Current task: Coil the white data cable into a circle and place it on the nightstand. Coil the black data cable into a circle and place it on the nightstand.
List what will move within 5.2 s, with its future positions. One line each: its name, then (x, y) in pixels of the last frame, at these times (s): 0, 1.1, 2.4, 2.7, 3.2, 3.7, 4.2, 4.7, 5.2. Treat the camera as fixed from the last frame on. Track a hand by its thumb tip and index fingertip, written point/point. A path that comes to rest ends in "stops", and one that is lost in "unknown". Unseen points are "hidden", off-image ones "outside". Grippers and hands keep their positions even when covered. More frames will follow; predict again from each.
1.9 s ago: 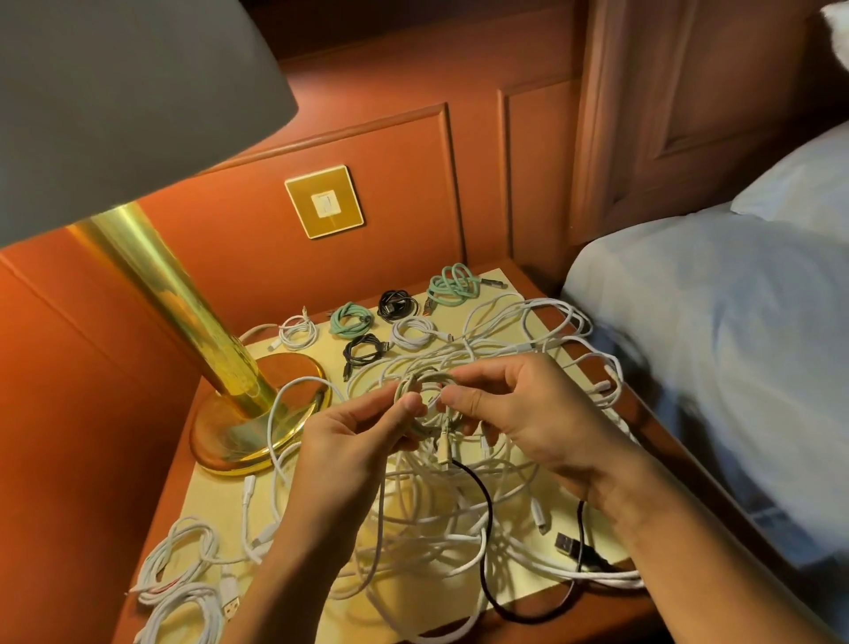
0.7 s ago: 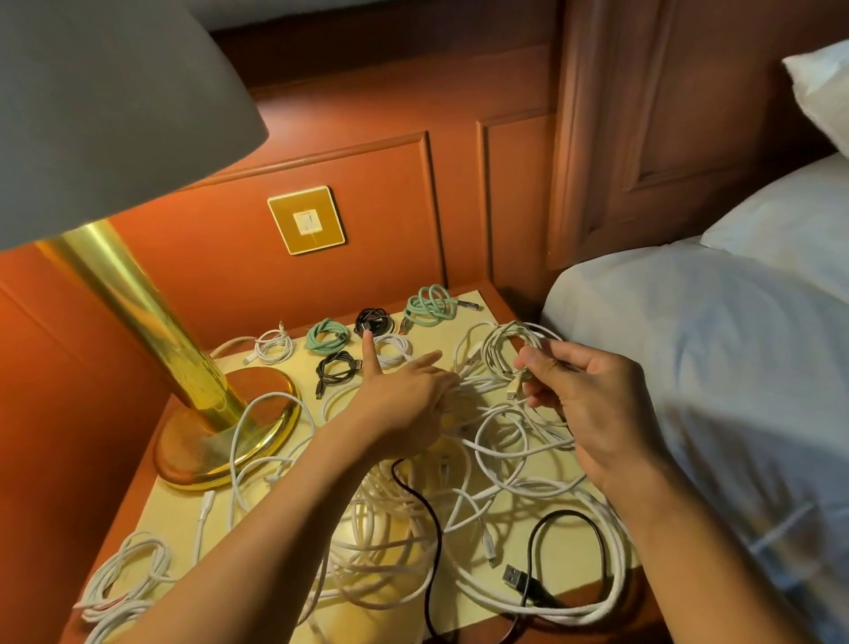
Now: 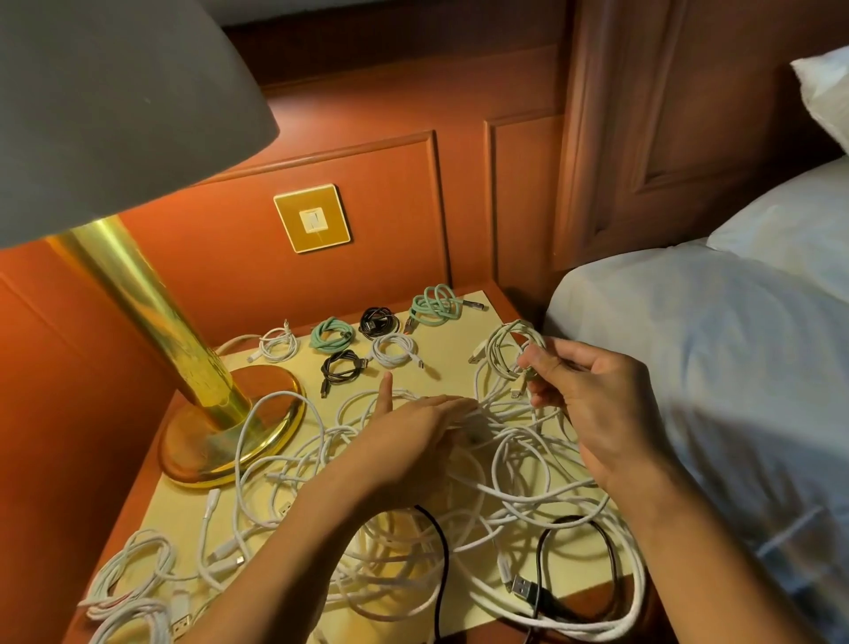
off-white coiled data cable: (512, 351) (450, 335) (433, 343) stops
black data cable: (442, 584) (442, 584) (393, 482) (343, 480) (317, 464) (349, 422) (407, 416) (408, 418) (297, 466)
tangled pile of white cables: (458, 498) (409, 493) (312, 570) stops
left hand: (452, 421)/(479, 388) (365, 443)/(369, 406) (340, 493)/(361, 497) (226, 453)/(194, 502) (110, 419)/(126, 369) (214, 419)/(220, 375) (319, 459)/(344, 466) (336, 519)/(329, 535) (226, 420)/(259, 376)
right hand: (528, 351)/(527, 344) (476, 315)/(478, 321) (412, 490)/(404, 488) (431, 517)/(428, 525) (428, 487)/(421, 485) (473, 414)/(460, 410) (501, 375)/(497, 356) (501, 349)/(503, 336) (364, 517)/(383, 519)

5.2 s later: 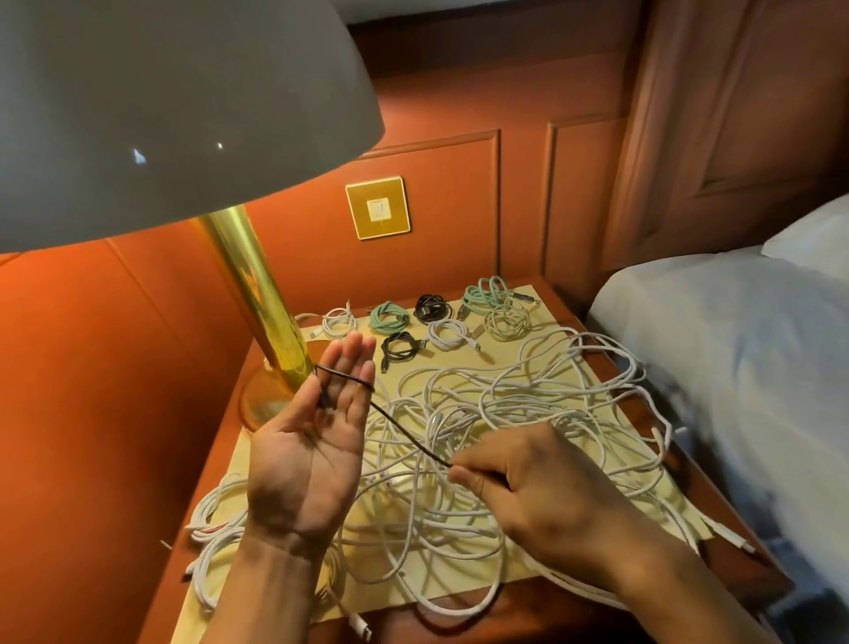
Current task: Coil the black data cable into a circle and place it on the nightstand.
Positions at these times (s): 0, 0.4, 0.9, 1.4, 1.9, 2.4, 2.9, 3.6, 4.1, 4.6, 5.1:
black data cable: (391, 418) (406, 437) (465, 444) (485, 487) (429, 425) (447, 429) (473, 423) (461, 433) (476, 438) (464, 426) (424, 410)
left hand: (334, 373)/(357, 340) (376, 403)/(401, 375) (441, 459)/(491, 455) (465, 489)/(503, 521) (414, 403)/(447, 390) (434, 413)/(448, 423) (440, 423)/(467, 426) (427, 415)/(446, 440) (451, 430)/(466, 449) (435, 411)/(461, 421) (392, 407)/(418, 420)
right hand: (450, 467)/(460, 473) (472, 457)/(471, 451) (516, 416)/(519, 394) (511, 413)/(508, 397) (476, 437)/(458, 424) (469, 444)/(455, 454) (509, 430)/(496, 445) (506, 418)/(498, 409) (527, 400)/(506, 396) (489, 406)/(456, 437) (521, 407)/(505, 398)

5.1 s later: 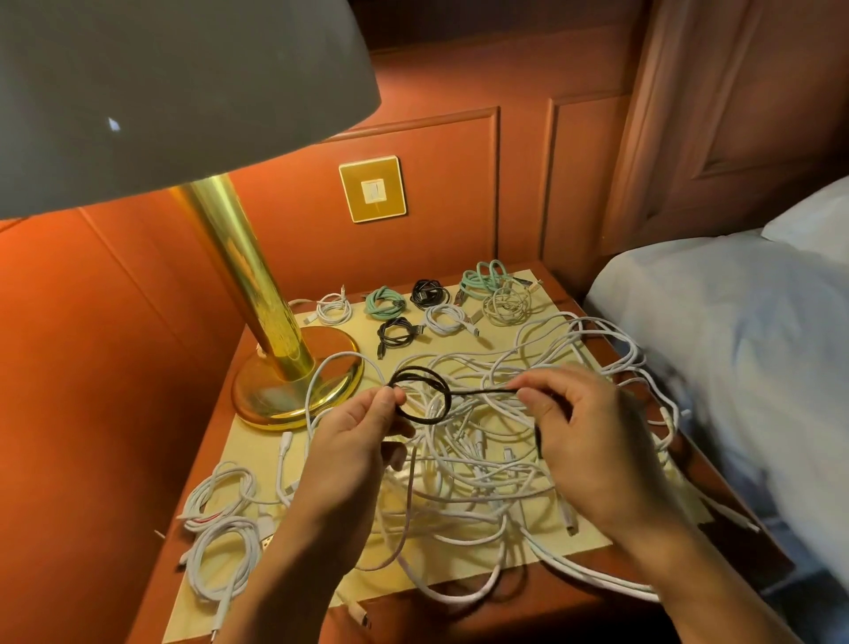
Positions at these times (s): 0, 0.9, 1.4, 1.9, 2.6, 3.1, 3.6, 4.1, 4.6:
black data cable: (423, 394) (470, 388) (479, 380) (492, 421) (446, 404) (451, 401) (443, 407) (442, 445) (445, 442)
left hand: (391, 392)/(417, 405) (447, 407)/(473, 407) (459, 403)/(482, 392) (473, 412)/(490, 431) (423, 400)/(440, 411) (431, 416)/(454, 427) (436, 405)/(455, 397) (450, 419)/(462, 408) (433, 419)/(445, 418)
right hand: (523, 391)/(506, 382) (514, 393)/(501, 389) (483, 394)/(460, 399) (499, 408)/(487, 433) (484, 413)/(473, 402) (488, 400)/(481, 394) (478, 408)/(474, 393) (472, 429)/(467, 420) (477, 423)/(461, 402)

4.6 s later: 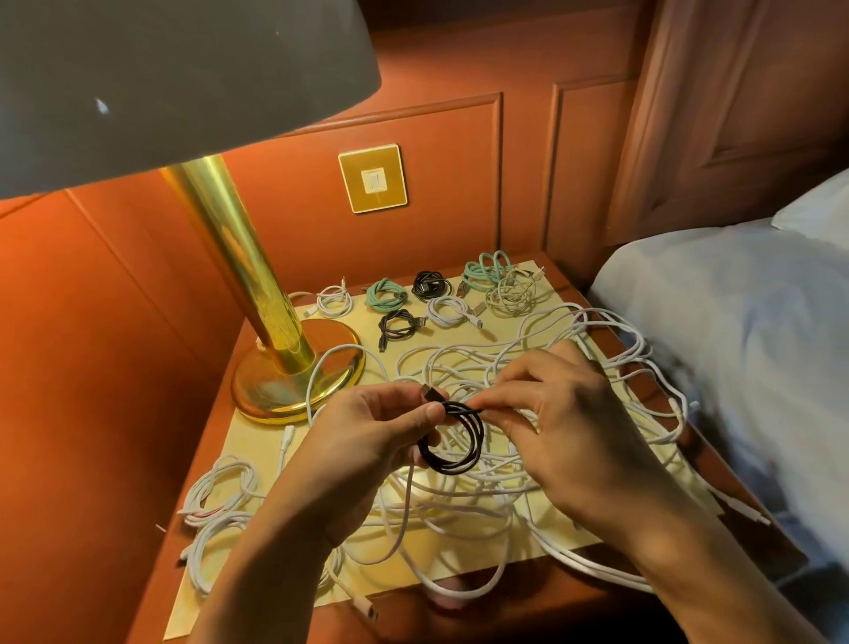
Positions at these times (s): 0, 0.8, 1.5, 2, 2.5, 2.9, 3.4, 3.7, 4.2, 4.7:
black data cable: (450, 436) (466, 409) (451, 400) (465, 406) (464, 434) (453, 401) (464, 418) (477, 396) (476, 371) (472, 350)
tangled pile of white cables: (491, 458) (491, 458) (491, 458) (491, 458) (491, 458) (491, 458) (491, 458) (491, 458) (463, 450) (465, 445)
left hand: (437, 412)/(449, 411) (444, 399)/(445, 372) (432, 397)/(429, 373) (442, 409)/(445, 389) (444, 438)/(470, 414) (423, 404)/(444, 389) (433, 407)/(451, 392) (363, 376)/(378, 358) (380, 397)/(391, 376) (393, 394)/(419, 372)
right hand: (483, 416)/(465, 395) (494, 399)/(473, 386) (474, 406)/(467, 378) (500, 390)/(497, 384) (511, 386)/(498, 386) (498, 389)/(491, 376) (490, 405)/(483, 393) (507, 390)/(502, 378) (501, 367)/(506, 351) (492, 344)/(498, 328)

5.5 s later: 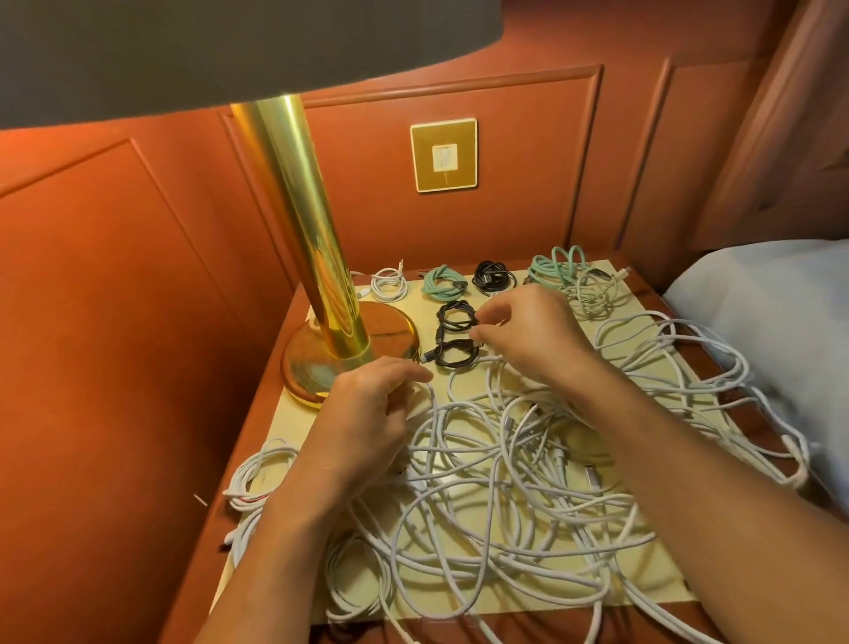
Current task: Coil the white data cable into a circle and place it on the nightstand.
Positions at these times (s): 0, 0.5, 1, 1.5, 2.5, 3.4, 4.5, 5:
tangled pile of white cables: (517, 471) (550, 480) (658, 526) hidden hidden hidden hidden hidden
left hand: (408, 388)/(433, 366) (465, 485)/(452, 472) (408, 401)/(410, 392) (402, 404)/(399, 377) (374, 339)/(398, 314) unknown
right hand: (471, 326)/(479, 318) (573, 476)/(571, 464) (516, 523)/(510, 505) (480, 528)/(506, 527) (667, 270)/(650, 275) unknown

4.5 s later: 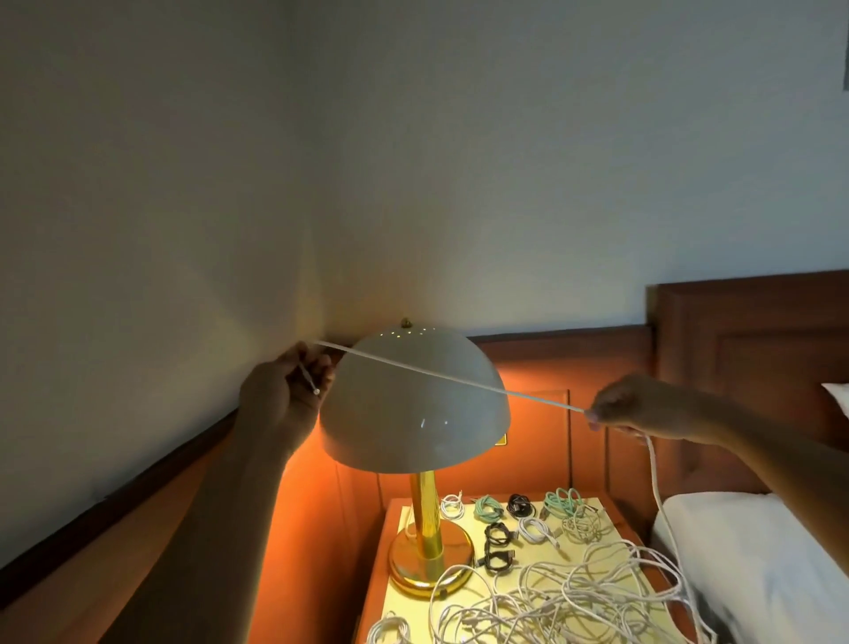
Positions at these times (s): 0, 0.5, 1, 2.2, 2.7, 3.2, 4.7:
white data cable: (511, 394) (522, 361) (525, 524) hidden (570, 439) (547, 513) (505, 553)
left hand: (305, 355)/(308, 351) (394, 409)/(411, 412) (442, 428)/(459, 430) unknown

